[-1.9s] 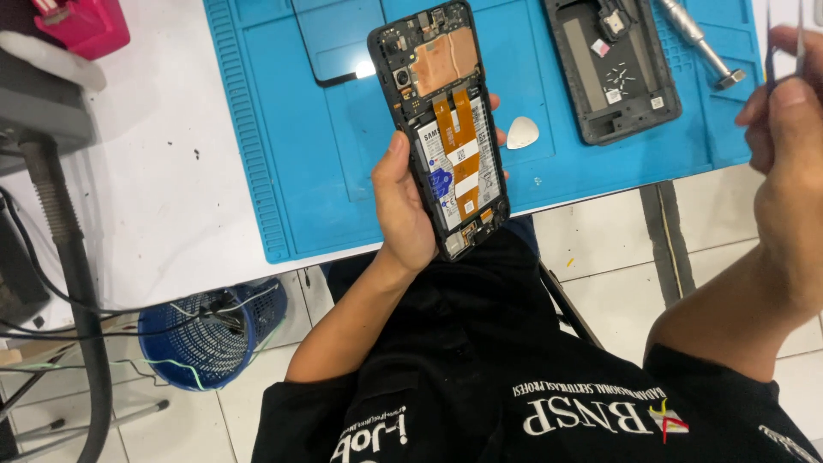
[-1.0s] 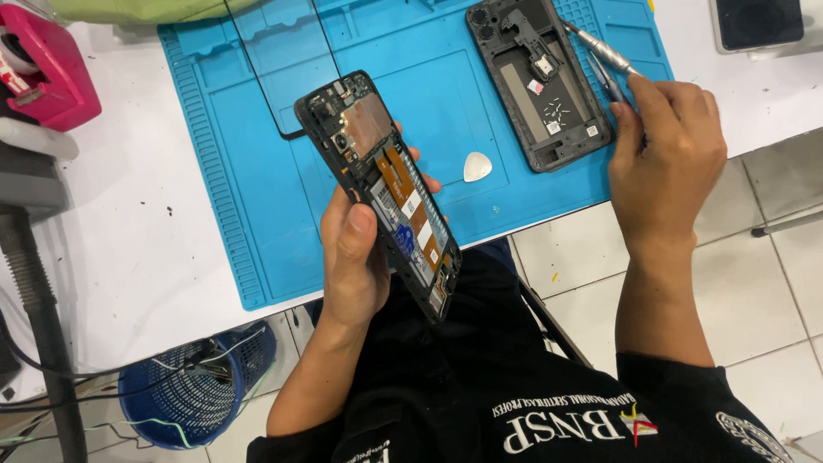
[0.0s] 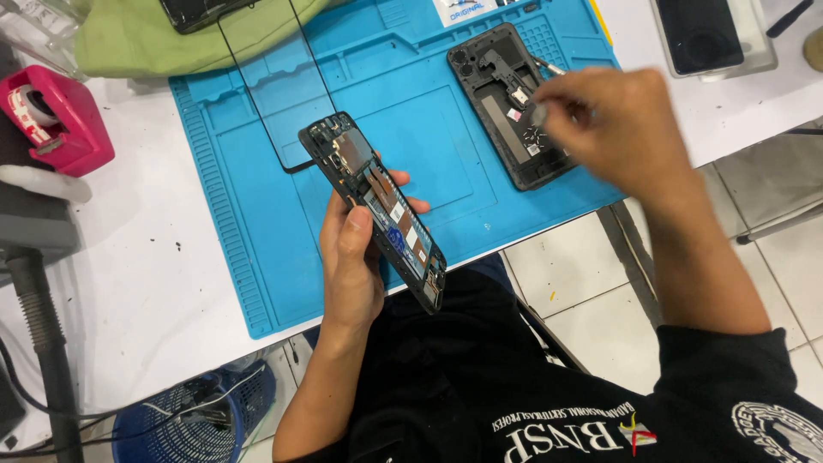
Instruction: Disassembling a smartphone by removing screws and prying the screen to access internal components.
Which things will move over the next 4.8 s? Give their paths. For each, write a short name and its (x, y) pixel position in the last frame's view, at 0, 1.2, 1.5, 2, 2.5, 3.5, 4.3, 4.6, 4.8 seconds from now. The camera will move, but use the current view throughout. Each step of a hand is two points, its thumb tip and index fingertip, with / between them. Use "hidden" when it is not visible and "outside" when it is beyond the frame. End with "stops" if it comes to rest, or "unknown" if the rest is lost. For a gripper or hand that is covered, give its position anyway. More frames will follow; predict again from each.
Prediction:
opened smartphone: (375, 208) (358, 179) (302, 204) (290, 205) (306, 207) (350, 182) (340, 204) (345, 206) (349, 212)
metal prying pick: (536, 116) (570, 57) stops
left hand: (363, 207)/(384, 175) (377, 237)/(318, 125) (291, 235)/(317, 140) (219, 192)/(320, 125) (280, 207)/(318, 146) (248, 192)/(278, 146) (236, 191)/(307, 147) (241, 191)/(322, 143) (243, 193)/(324, 150)
right hand: (548, 102)/(532, 102) (455, 185)/(392, 150) (420, 305)/(387, 234) (368, 329)/(364, 333) (445, 236)/(460, 191) (421, 247)/(405, 207) (416, 273)/(399, 233) (416, 273)/(407, 244) (416, 277)/(405, 244)

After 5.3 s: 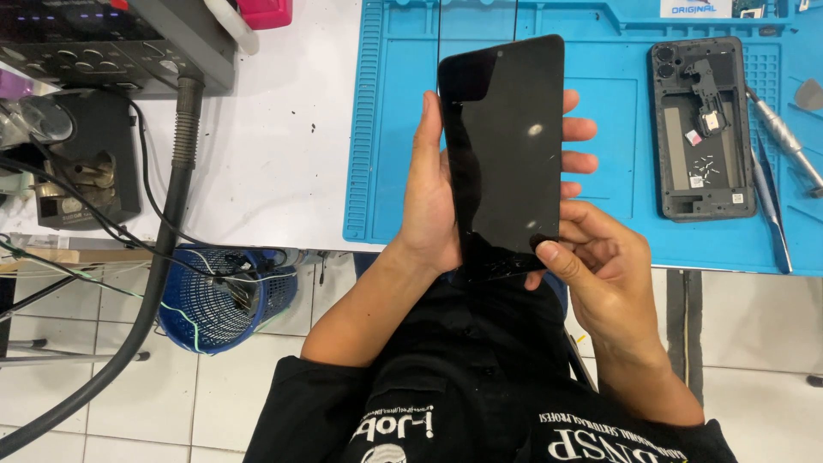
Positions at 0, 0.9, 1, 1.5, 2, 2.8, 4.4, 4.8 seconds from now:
opened smartphone: (504, 157) (558, 168) (546, 176) (555, 251) (543, 242) (539, 237) stops
metal tweezers: (770, 203) (770, 203) (770, 203) (770, 203) (770, 203) (770, 203) (770, 203) (785, 191)
left hand: (436, 94)/(559, 105) (488, 80)/(626, 80) (478, 87)/(602, 77) (551, 158)/(641, 206) (557, 156)/(618, 220) (557, 154)/(611, 227) (548, 151)/(618, 207) (547, 150)/(617, 203)
right hand: (540, 245)/(531, 211) (599, 253)/(538, 196) (606, 264)/(556, 209) (623, 173)/(632, 177) (612, 180)/(611, 182) (630, 174)/(613, 190) (725, 95)/(716, 92) (798, 138)/(794, 127)

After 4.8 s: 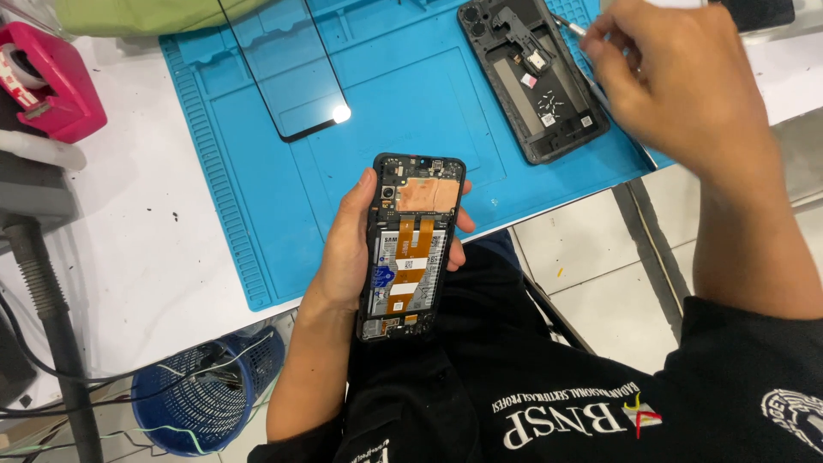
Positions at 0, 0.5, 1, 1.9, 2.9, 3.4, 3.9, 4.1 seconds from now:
metal tweezers: (608, 99) (624, 92) (625, 57) (635, 75) stops
black phone back frame: (532, 77) (532, 77) (532, 77) (512, 67) (516, 71) stops
silver screwdriver: (575, 28) (575, 28) (650, 33) (642, 57) stops
left hand: (371, 170)/(467, 187) (373, 172)/(470, 190) (370, 175)/(470, 192) (362, 181)/(462, 193) (360, 187)/(460, 196) (362, 182)/(456, 199) (354, 177)/(446, 191) (354, 180)/(449, 192)
right hand: (602, 59)/(596, 50) (644, 125)/(664, 133) (650, 91)/(668, 104) (492, 120)/(551, 48) (511, 134)/(536, 25) (510, 134)/outside (507, 127)/(558, 9) (510, 130)/(561, 11)

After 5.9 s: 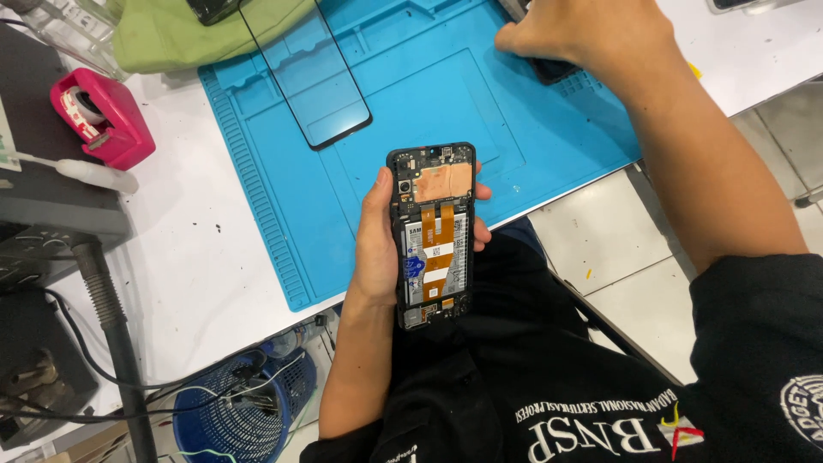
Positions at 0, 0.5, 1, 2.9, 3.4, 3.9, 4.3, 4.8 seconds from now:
opened smartphone: (433, 235) (441, 233) (429, 232) (297, 264) (299, 266) (295, 260) (321, 234) (312, 198)
black phone back frame: hidden (520, 1) outside stops
double-edged razor blade: hidden hidden hidden hidden hidden (42, 52) (347, 64) (509, 173)
left hand: (384, 168)/(475, 170) (386, 160)/(478, 160) (377, 162)/(469, 160) (221, 240)/(270, 180) (228, 233)/(277, 179) (220, 232)/(273, 175) (236, 205)/(313, 145) (218, 175)/(299, 106)

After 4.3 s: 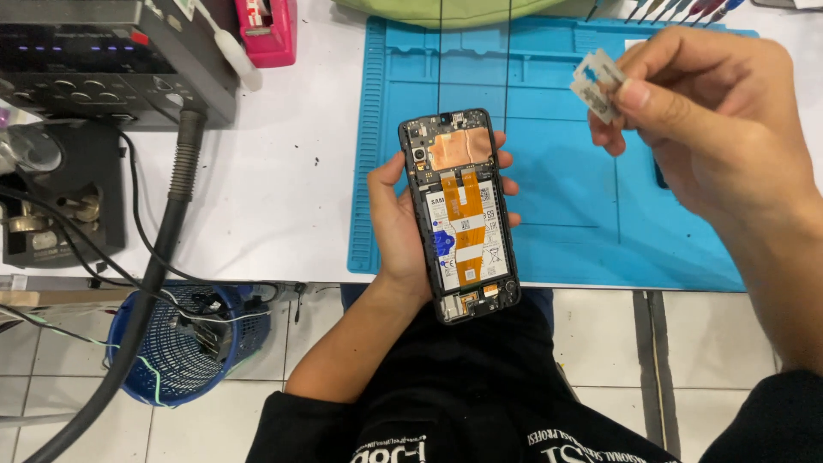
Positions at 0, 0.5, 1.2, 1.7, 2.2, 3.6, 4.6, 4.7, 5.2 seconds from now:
opened smartphone: (459, 215) (478, 180) (515, 135) (634, 175) (569, 108) (471, 192) (533, 186) (534, 188) (507, 182)
double-edged razor blade: (601, 86) (651, 244) (587, 207) (587, 207) (587, 207) (587, 207) (633, 203) (642, 201) (639, 224)
left hand: (403, 152)/(497, 136) (415, 119)/(518, 98) (505, 136)/(535, 118) (608, 253)/(623, 88) (582, 144)/(538, 42) (386, 127)/(411, 120) (467, 146)/(557, 118) (466, 147)/(558, 120) (435, 148)/(523, 113)
right hand: (618, 89)/(621, 100) (663, 244)/(669, 246) (548, 252)/(569, 218) (523, 303)/(546, 270) (497, 260)/(523, 257) (665, 217)/(658, 199) (634, 210)/(642, 210) (640, 209)/(656, 196) (641, 229)/(643, 226)

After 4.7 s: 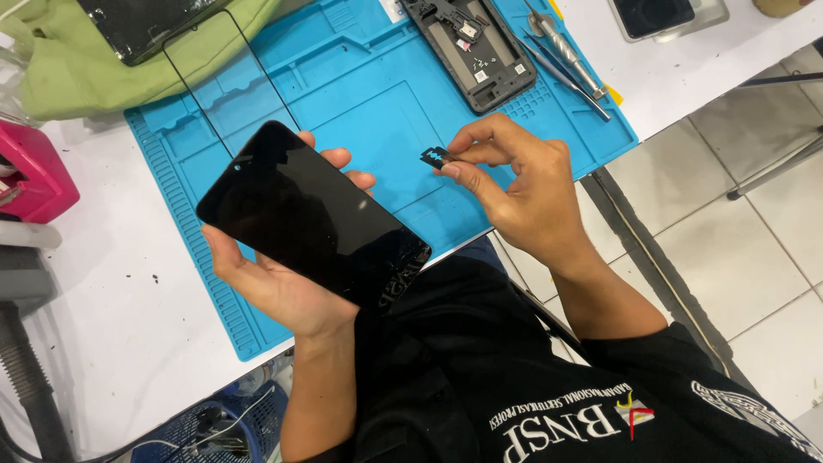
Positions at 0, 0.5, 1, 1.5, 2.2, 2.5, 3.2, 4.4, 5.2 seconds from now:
opened smartphone: (314, 216) (287, 224) (238, 223) (327, 236) (324, 257) (292, 263) (303, 254) (254, 269) (282, 259)
double-edged razor blade: (438, 158) (442, 184) (395, 293) (368, 210) (361, 259) (365, 241) (398, 216) (368, 232) (365, 234)
left hand: (206, 227)/(295, 139) (176, 245)/(261, 150) (188, 301)/(208, 215) (404, 318)/(290, 337) (219, 255)/(284, 205) (185, 260)/(238, 205) (208, 255)/(262, 209) (167, 277)/(233, 221) (165, 292)/(190, 253)
right hand: (441, 166)/(446, 147) (446, 188)/(448, 184) (396, 297)/(388, 303) (374, 218)/(375, 222) (359, 262)/(366, 261) (368, 241)/(376, 240) (395, 219)/(406, 225) (374, 232)/(381, 241) (365, 237)/(383, 244)

